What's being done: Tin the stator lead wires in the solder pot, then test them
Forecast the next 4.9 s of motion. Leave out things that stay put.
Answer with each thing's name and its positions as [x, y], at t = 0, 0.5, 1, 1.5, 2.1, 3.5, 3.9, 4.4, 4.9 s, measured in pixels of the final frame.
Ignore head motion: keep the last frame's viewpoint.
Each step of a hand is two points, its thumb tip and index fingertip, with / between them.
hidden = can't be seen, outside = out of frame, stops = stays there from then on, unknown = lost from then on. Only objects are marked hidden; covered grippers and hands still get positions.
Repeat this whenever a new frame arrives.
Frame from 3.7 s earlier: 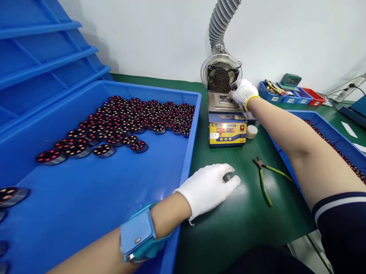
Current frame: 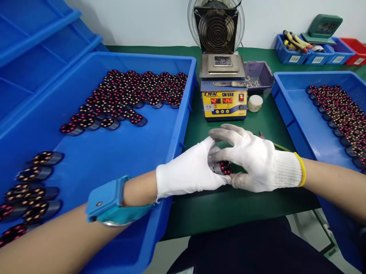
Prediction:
round stator with red windings: [222, 167] [225, 155] [222, 158] [226, 149] [232, 140] [228, 133] [229, 138] [236, 65] hidden
left hand: [233, 179]/[234, 145] [227, 168]/[223, 163] [227, 154]/[222, 157] [236, 160]/[227, 148] [229, 151]/[222, 162] [221, 142]/[218, 149] [222, 141]/[214, 152] [236, 169]/[215, 178] [233, 172]/[221, 180]
right hand: [231, 176]/[213, 161] [231, 160]/[221, 153] [232, 155]/[215, 135] [230, 148]/[219, 131] [233, 144]/[225, 131] [225, 141]/[225, 133] [223, 144]/[224, 135] [235, 65]/[237, 63] [225, 42]/[224, 34]

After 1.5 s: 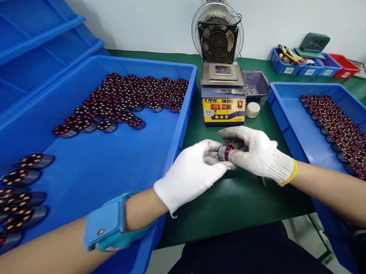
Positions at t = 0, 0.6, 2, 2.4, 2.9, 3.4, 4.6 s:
round stator with red windings: [225, 153] [231, 144] [228, 138] [228, 143] [236, 74] hidden [194, 104]
left hand: [235, 164]/[227, 152] [228, 155]/[221, 166] [221, 146]/[218, 153] [222, 145]/[214, 156] [234, 173]/[214, 182] [232, 176]/[219, 185] [209, 120]/[210, 123]
right hand: [229, 152]/[218, 135] [232, 148]/[224, 135] [225, 145]/[224, 138] [223, 148]/[223, 140] [235, 75]/[236, 73] [226, 53]/[225, 46] [188, 100]/[191, 94]

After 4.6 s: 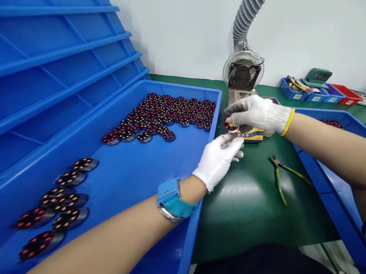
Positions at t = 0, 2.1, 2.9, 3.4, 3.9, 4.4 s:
round stator with red windings: [230, 124] [251, 82] [248, 112] [242, 133] [253, 120] [242, 132]
left hand: [244, 138]/[241, 140] [250, 146]/[246, 151] [240, 140]/[244, 143] [241, 143]/[241, 149] [236, 154]/[234, 158] [240, 141]/[243, 152]
right hand: [228, 121]/[227, 115] [251, 81]/[253, 83] [246, 114]/[246, 112] [241, 135]/[239, 128] [249, 120]/[250, 118] [241, 134]/[240, 126]

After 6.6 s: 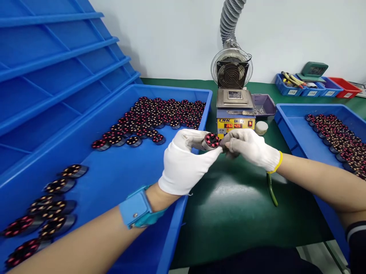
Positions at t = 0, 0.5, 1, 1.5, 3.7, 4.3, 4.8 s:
round stator with red windings: [211, 142] [211, 141] [226, 150] [243, 76] [311, 130] hidden hidden
left hand: [218, 147]/[206, 137] [218, 146]/[206, 138] [229, 158]/[222, 141] [233, 157]/[230, 147] unknown
right hand: [227, 147]/[223, 148] [226, 146]/[226, 151] [227, 151]/[214, 142] [244, 81]/[245, 80] [312, 133]/[305, 127] unknown

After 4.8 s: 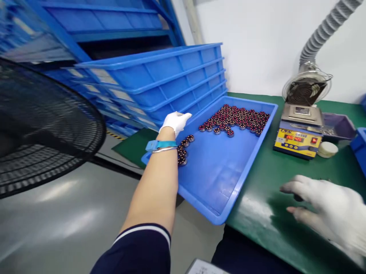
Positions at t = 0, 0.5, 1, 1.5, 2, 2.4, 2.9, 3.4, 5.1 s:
left hand: [190, 118]/[186, 120] [183, 130]/[180, 129] [193, 150]/[191, 147] [213, 136]/[205, 123] [204, 129]/[202, 118] [203, 119]/[198, 126] [195, 126]/[193, 130] [198, 126]/[195, 131] unknown
right hand: [287, 205]/[278, 194] [278, 202]/[269, 197] [279, 192]/[271, 186] [278, 192]/[272, 187] [278, 196]/[270, 188] [280, 196]/[270, 188] [282, 194]/[272, 188] stops

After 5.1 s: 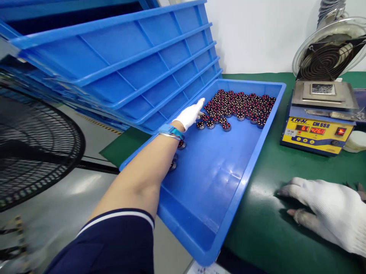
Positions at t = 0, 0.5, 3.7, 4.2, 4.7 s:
right hand: [295, 207]/[283, 197] [295, 212]/[283, 201] [313, 236]/[291, 217] [314, 214]/[297, 190] unknown

